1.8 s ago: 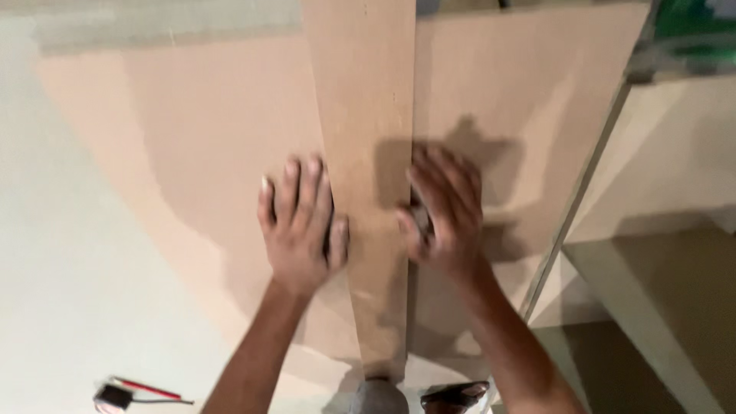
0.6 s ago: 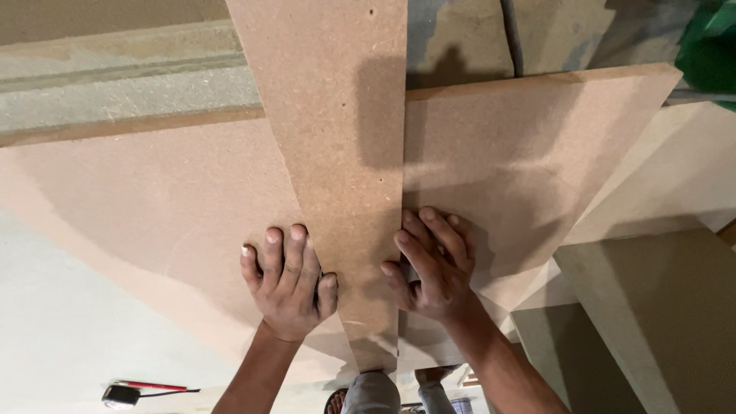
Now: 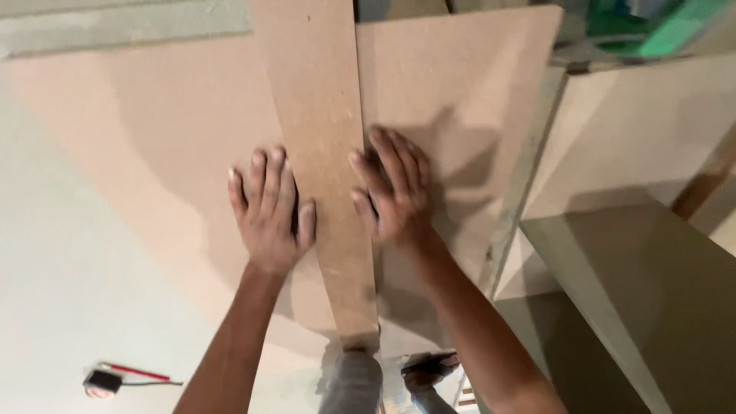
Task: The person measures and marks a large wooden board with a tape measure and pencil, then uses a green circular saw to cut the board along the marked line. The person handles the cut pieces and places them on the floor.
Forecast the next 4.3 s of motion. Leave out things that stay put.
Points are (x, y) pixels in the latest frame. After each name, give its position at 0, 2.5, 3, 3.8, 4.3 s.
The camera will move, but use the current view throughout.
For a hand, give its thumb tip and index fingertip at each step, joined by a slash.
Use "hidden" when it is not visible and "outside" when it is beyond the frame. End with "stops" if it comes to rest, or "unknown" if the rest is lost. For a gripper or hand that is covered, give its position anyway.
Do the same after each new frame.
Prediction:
green circular saw: (650, 23) (496, 365) (480, 341) (474, 339) (487, 326)
right hand: (356, 189)/(356, 153) (489, 394)/(496, 390) (468, 368)/(476, 361) (465, 360)/(471, 357) (474, 336)/(479, 333)

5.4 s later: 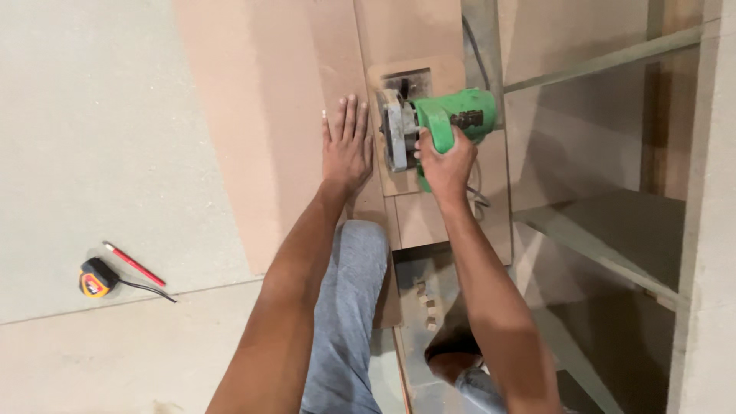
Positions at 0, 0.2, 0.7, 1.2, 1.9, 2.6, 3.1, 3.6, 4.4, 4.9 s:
green circular saw: (432, 122) (433, 121) (424, 72) outside outside outside outside outside stops
left hand: (371, 138)/(363, 103) (365, 121)/(358, 84) (349, 25)/outside (347, 10)/outside outside outside outside outside (160, 37)/(124, 14) (170, 94)/(139, 78)
right hand: (425, 131)/(424, 133) (422, 134)/(422, 137) (413, 105)/(418, 114) (407, 28)/(411, 37) outside outside outside outside (470, 63)/(495, 54) outside

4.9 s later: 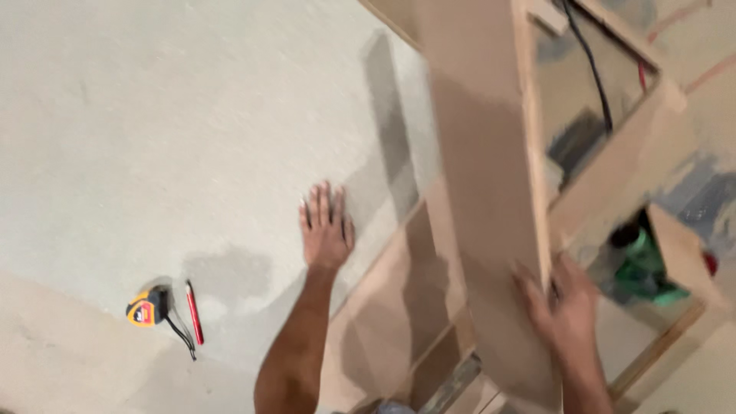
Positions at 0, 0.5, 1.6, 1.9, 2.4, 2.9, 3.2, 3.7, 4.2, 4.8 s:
large brown MDF board: (403, 316) (403, 316) (403, 316) (403, 316) (403, 316) outside outside outside outside outside
long wooden guide strip: (569, 219) (569, 219) outside outside outside stops
narrow MDF offcut: (489, 184) outside hidden hidden hidden hidden hidden hidden hidden hidden
left hand: (348, 217)/(338, 188) (349, 221)/(347, 192) (332, 258)/(334, 239) (291, 381)/(305, 355) outside outside outside outside outside outside
right hand: (520, 274)/(532, 260) outside outside outside outside outside outside outside outside outside

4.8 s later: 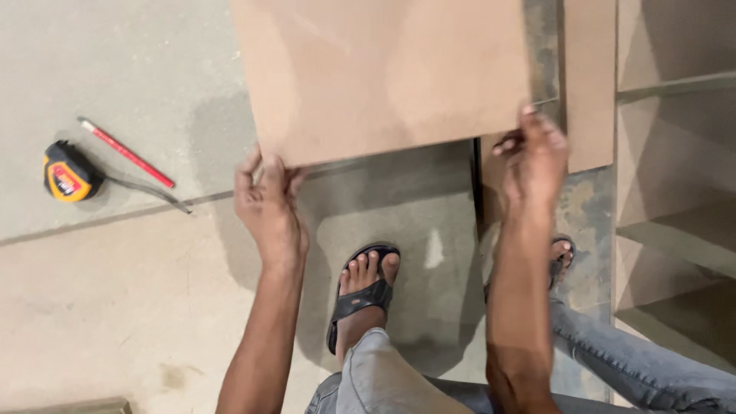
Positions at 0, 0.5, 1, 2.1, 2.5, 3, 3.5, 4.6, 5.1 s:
large brown MDF board: (385, 52) (415, 62) (405, 26) (415, 23) outside outside outside outside (411, 38)
left hand: (273, 159)/(264, 146) (315, 135)/(315, 119) outside outside outside outside outside outside outside
right hand: (528, 108)/(522, 118) (544, 95)/(555, 93) outside outside outside outside outside outside outside

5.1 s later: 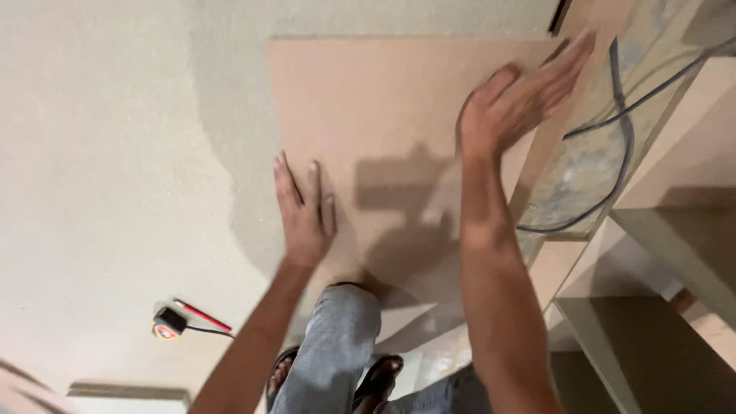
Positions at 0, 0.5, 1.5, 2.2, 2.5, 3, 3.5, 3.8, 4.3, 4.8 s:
large brown MDF board: (403, 190) (362, 359) outside outside outside outside outside outside outside outside
right hand: (519, 65)/(579, 48) (490, 229)/(513, 216) (600, 357)/(613, 362) (656, 248)/(666, 257) (671, 238)/(678, 241) outside outside outside outside outside/(570, 364)

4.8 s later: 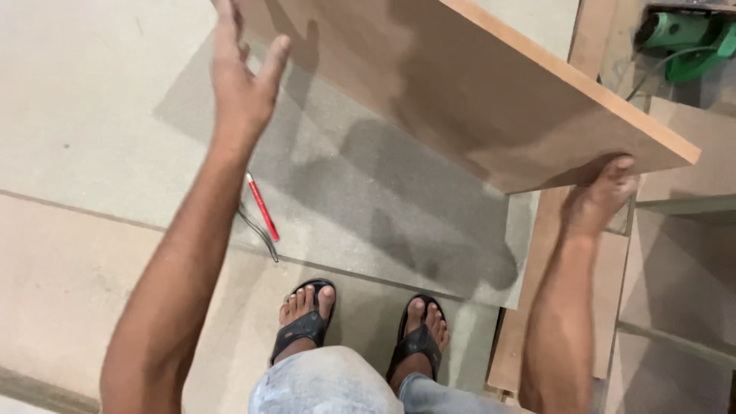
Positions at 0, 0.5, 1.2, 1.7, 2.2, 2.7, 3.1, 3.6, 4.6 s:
large brown MDF board: (460, 80) (444, 93) (371, 114) (425, 124) (379, 118) stops
yellow and black tape measure: (223, 203) (223, 203) (223, 203) (223, 203) (223, 203) (222, 186) (251, 196) (349, 183) (450, 194)
red pencil: (262, 207) (262, 207) (262, 207) (262, 207) (262, 207) (262, 207) (262, 207) (422, 177) (466, 185)
left hand: (287, 48)/outside (342, 122)/(353, 122) (330, 107)/(348, 139) (349, 115)/(366, 136) (261, 176)/(259, 170) (246, 200)/(235, 170) (280, 203)/(266, 199) (362, 175)/(359, 155) (324, 169)/(327, 172)
right hand: (626, 164)/(622, 139) (613, 142)/(594, 141) (551, 175)/(543, 175) (554, 166)/(544, 167) (495, 209)/(536, 184) (462, 199)/(485, 160) (361, 209)/(361, 183) (415, 178)/(414, 164) (434, 192)/(447, 180)

